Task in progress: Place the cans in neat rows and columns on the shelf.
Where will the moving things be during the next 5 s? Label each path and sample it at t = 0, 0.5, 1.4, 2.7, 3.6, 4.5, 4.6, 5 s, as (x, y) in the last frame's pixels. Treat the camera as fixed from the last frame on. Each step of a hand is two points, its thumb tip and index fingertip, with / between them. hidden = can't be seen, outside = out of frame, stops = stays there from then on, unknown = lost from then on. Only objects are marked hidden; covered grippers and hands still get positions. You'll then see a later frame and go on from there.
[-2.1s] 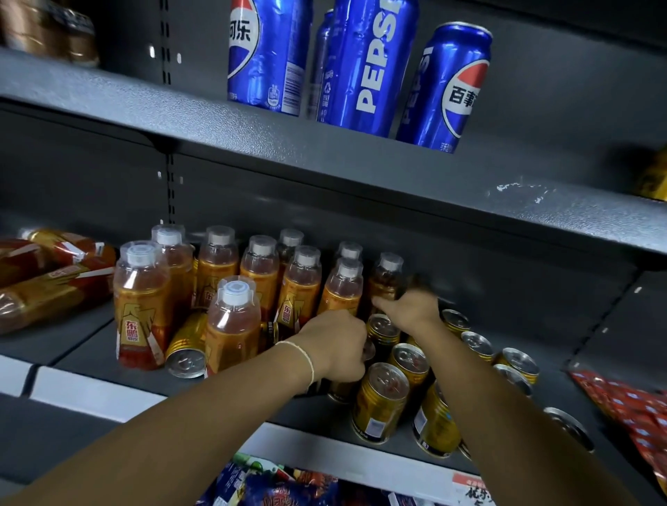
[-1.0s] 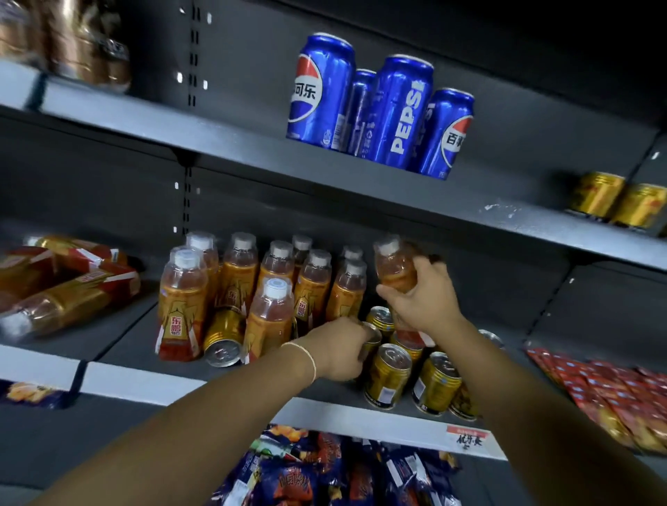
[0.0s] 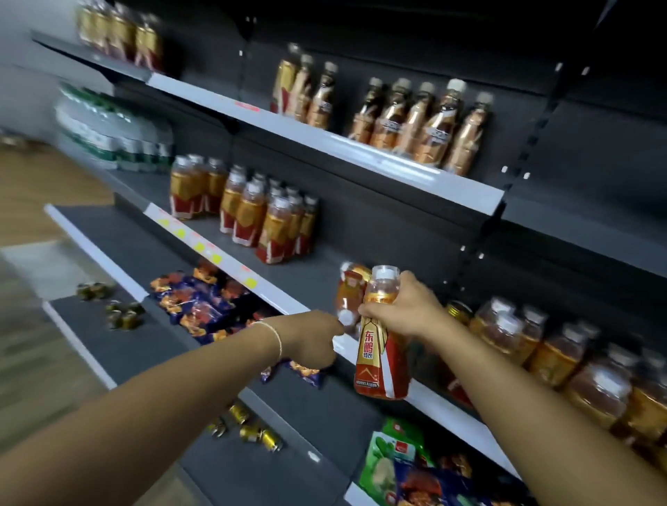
gold and red drink bottle: (381, 334) (272, 280) (227, 223) (216, 189) stops
left hand: (329, 346)/(326, 346) (247, 301)/(250, 296) (237, 231)/(225, 227) (217, 205)/(205, 189) (220, 211)/(209, 189) (349, 236)/(358, 218) (376, 249)/(385, 229) (454, 311)/(468, 280)
right hand: (359, 308)/(388, 286) (253, 258)/(280, 238) (211, 203)/(234, 193) (230, 192)/(239, 168) (230, 185)/(242, 169) (366, 233)/(381, 223) (394, 244)/(409, 236) (491, 293)/(512, 279)

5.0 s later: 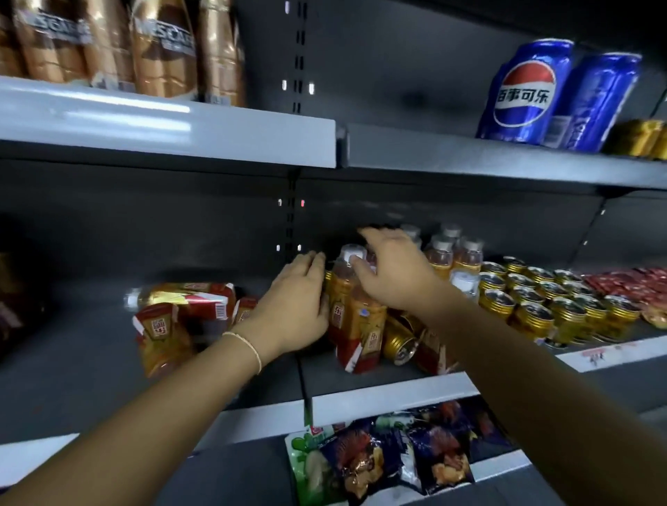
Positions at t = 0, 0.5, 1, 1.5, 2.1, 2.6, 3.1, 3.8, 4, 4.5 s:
gold and red drink bottle: (362, 321) (366, 319) (369, 317) (298, 300) (9, 335) outside outside outside outside outside
left hand: (325, 296)/(320, 248) (338, 355)/(335, 300) (370, 362)/(354, 312) (317, 336)/(300, 304) (9, 367)/(38, 336) outside outside outside outside outside
right hand: (354, 256)/(361, 226) (351, 316)/(377, 255) (347, 319)/(373, 294) (276, 282)/(308, 261) outside/(38, 269) outside outside outside outside outside

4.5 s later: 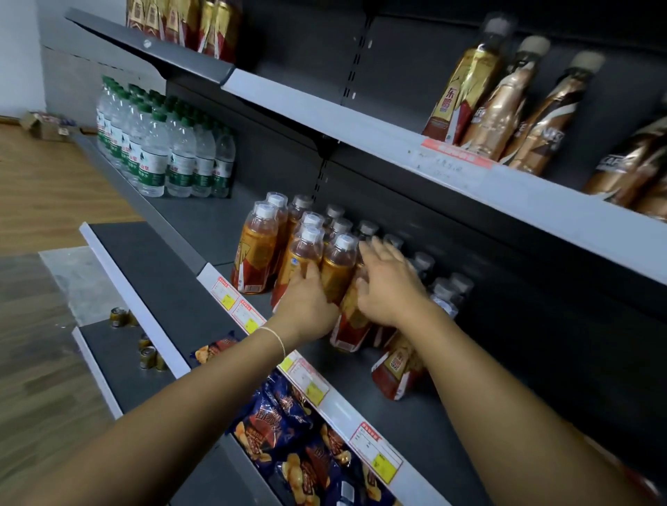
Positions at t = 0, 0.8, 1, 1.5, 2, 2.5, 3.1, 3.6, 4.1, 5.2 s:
gold and red drink bottle: hidden hidden hidden hidden hidden hidden outside (541, 456) (332, 307) (316, 283)
left hand: (331, 304)/(315, 265) outside outside outside outside outside outside (530, 493)/(516, 425) (344, 344)/(328, 312) (322, 315)/(300, 273)
right hand: (359, 278)/(363, 235) outside outside outside unknown

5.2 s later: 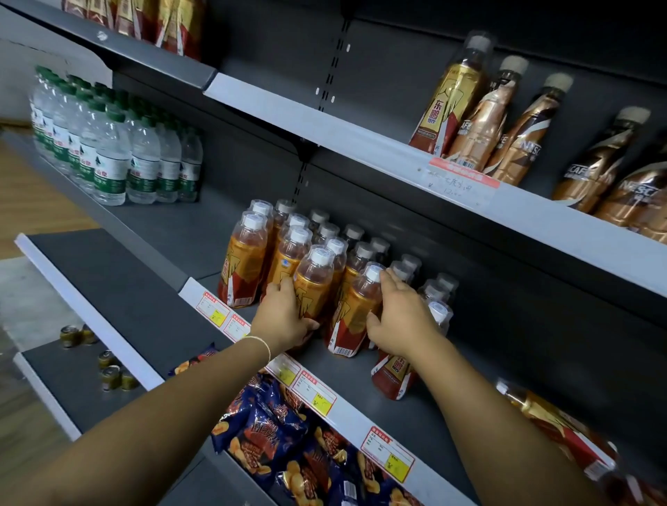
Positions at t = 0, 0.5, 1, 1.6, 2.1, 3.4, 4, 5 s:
gold and red drink bottle: outside outside outside outside outside (458, 380) (348, 306) (340, 315)
left hand: (320, 324)/(293, 283) (382, 333)/(369, 272) (596, 451)/(610, 417) outside outside (469, 406)/(436, 354) (357, 337)/(332, 294) (336, 351)/(317, 316)
right hand: (368, 312)/(384, 265) (414, 307)/(420, 277) (644, 436)/(642, 408) outside outside (477, 331)/(471, 328) (393, 302)/(401, 264) (382, 320)/(381, 260)

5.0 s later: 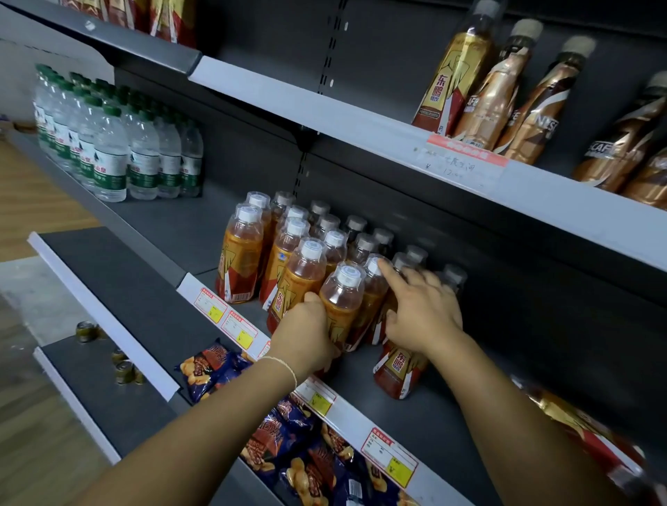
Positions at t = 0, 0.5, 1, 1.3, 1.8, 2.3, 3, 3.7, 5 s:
gold and red drink bottle: (338, 311) (339, 312) (359, 334) hidden hidden hidden hidden hidden hidden
gold and red drink bottle: outside outside outside outside outside outside outside (492, 355) (500, 337)
left hand: (336, 348)/(315, 312) (345, 345)/(334, 339) (556, 422)/(549, 396) outside outside outside outside (514, 371)/(482, 344) outside
right hand: (384, 315)/(382, 252) (421, 297)/(418, 264) (625, 423)/(614, 388) outside outside outside outside (560, 381)/(562, 353) outside

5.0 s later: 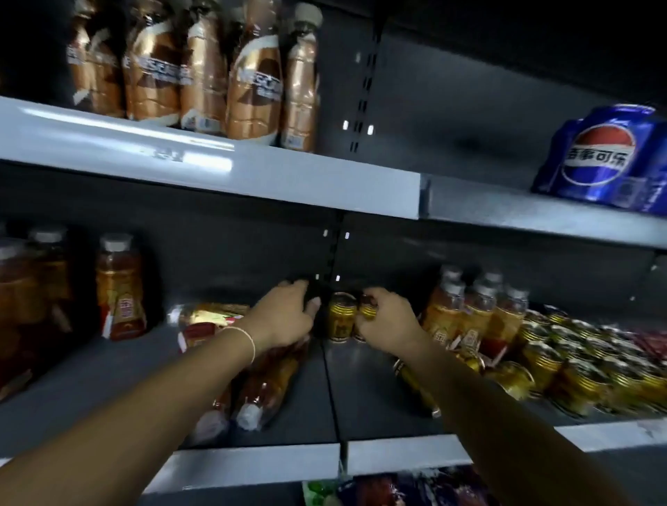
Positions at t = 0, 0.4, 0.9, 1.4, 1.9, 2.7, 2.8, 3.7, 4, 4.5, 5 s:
gold and red drink bottle: (442, 315) (441, 315) (438, 317) (426, 292) (286, 299) outside outside outside outside outside outside
left hand: (319, 298)/(309, 287) (414, 327)/(399, 298) (410, 335)/(395, 304) (405, 325)/(385, 289) (306, 322)/(273, 297) outside outside outside outside outside outside
right hand: (355, 313)/(363, 291) (445, 309)/(453, 287) (432, 304)/(439, 293) (424, 276)/(439, 240) (265, 272)/(284, 243) outside outside outside outside outside outside

